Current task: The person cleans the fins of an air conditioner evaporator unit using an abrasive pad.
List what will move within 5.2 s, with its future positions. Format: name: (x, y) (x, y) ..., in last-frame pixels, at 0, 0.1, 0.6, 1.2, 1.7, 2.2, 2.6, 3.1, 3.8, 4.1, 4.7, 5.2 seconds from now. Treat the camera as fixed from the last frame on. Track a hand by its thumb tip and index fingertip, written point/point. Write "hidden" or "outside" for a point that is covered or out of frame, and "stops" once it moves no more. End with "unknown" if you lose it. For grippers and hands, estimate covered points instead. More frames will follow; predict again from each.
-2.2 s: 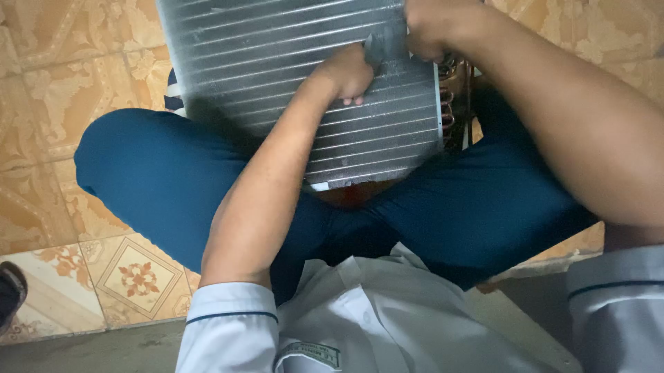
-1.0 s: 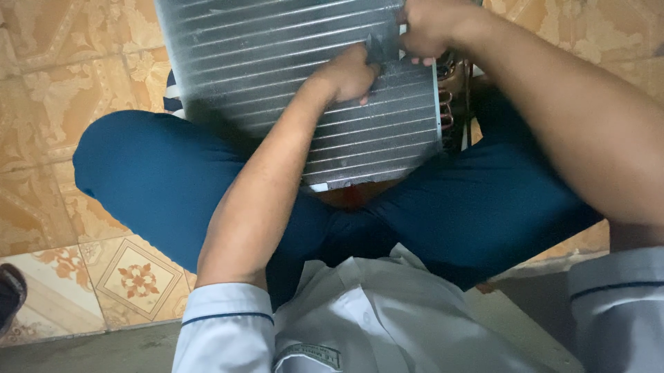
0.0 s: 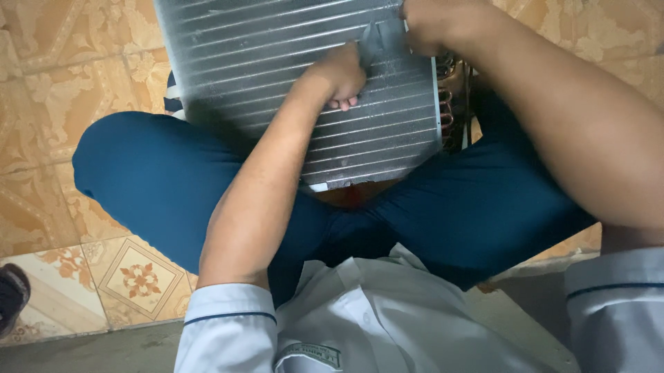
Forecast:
left hand: (347, 77)/(353, 56) (347, 77)/(354, 52) (352, 71)/(361, 73) (351, 76)/(356, 76) (354, 74)/(357, 77) (354, 71)/(360, 59) (355, 69)/(363, 62) (349, 73)/(364, 53) (364, 72)/(372, 55) (363, 69)/(374, 52) (361, 71)/(376, 60) (362, 70)/(373, 59)
right hand: (400, 43)/(406, 50) (401, 45)/(407, 51) (405, 45)/(409, 50) (411, 49)/(414, 52) (417, 51)/(419, 53) (417, 53)/(417, 54) (418, 52)/(419, 48) stops

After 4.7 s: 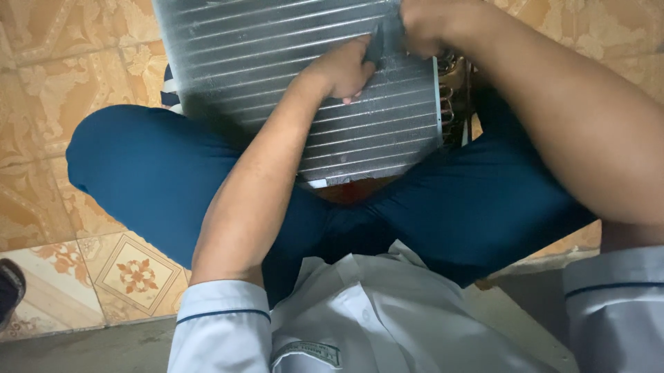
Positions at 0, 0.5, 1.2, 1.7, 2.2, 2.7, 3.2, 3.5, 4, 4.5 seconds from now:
left hand: (363, 68)/(379, 57) (364, 67)/(375, 56) (357, 64)/(361, 56) (364, 65)/(360, 50) (366, 64)/(361, 63) (363, 71)/(368, 81) (365, 86)/(366, 87) (375, 78)/(377, 70) (364, 86)/(363, 84) (368, 81)/(384, 66)
right hand: (418, 43)/(421, 48) (420, 44)/(423, 50) (422, 48)/(423, 52) (426, 48)/(426, 51) (429, 48)/(429, 51) (432, 48)/(431, 50) (431, 45)/(427, 49) (421, 43)/(421, 44) (432, 44)/(429, 48) (431, 46)/(426, 50)

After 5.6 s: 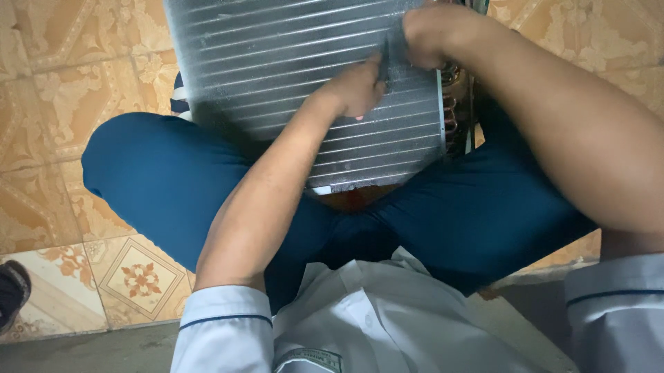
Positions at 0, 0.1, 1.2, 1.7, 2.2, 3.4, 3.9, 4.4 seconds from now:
grey abrasive pad: (394, 51) (394, 51) (390, 46) (390, 45) (390, 46) (394, 32) stops
left hand: (377, 86)/(377, 56) (377, 86)/(380, 52) (364, 84)/(365, 58) (371, 81)/(368, 68) (363, 81)/(370, 63) (354, 79)/(360, 41) (348, 91)/(358, 38) (351, 95)/(363, 45)

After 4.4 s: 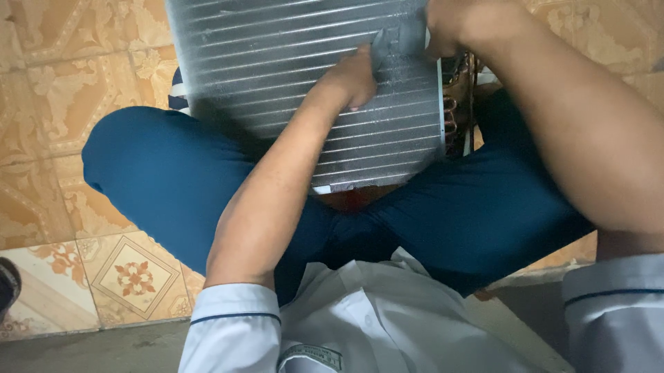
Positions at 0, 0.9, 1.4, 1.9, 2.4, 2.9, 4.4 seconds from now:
left hand: (352, 97)/(365, 48) (358, 93)/(367, 61) (359, 93)/(365, 61) (365, 84)/(365, 63) (366, 88)/(368, 63) (380, 90)/(369, 58) (374, 86)/(369, 64)

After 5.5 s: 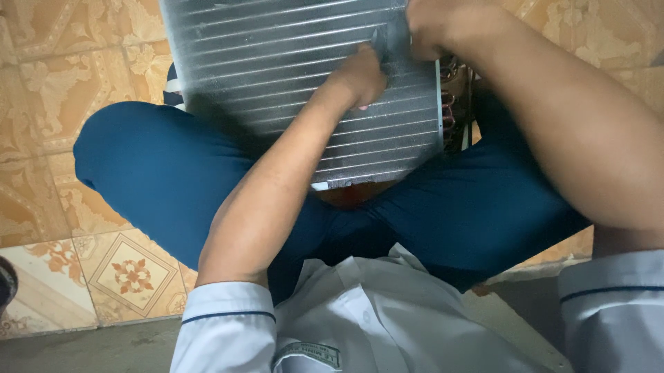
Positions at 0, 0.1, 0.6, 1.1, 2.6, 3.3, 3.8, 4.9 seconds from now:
left hand: (372, 77)/(364, 55) (369, 79)/(361, 54) (371, 85)/(362, 51) (375, 86)/(378, 84) (383, 76)/(365, 50) (381, 83)/(365, 51) (381, 76)/(362, 44) (384, 82)/(370, 54)

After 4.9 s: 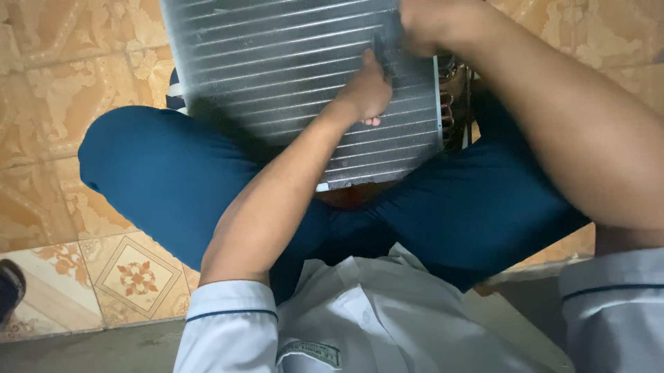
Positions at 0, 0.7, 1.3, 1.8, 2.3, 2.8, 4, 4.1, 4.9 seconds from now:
grey abrasive pad: (388, 42) (389, 39) (388, 39) (388, 40) (388, 43) (384, 45) (386, 47) (388, 47) (390, 57)
left hand: (382, 82)/(368, 54) (377, 82)/(365, 46) (377, 83)/(359, 49) (379, 83)/(360, 53) (385, 85)/(362, 51) (388, 87)/(362, 55) (379, 93)/(358, 58) (383, 91)/(359, 57) (374, 102)/(362, 67)
right hand: (414, 39)/(417, 39) (414, 39)/(421, 38) (414, 41)/(421, 41) (412, 41)/(419, 46) (413, 40)/(417, 44) (402, 42)/(400, 34) (409, 45)/(418, 41) (410, 45)/(418, 42) (422, 56)/(425, 54)

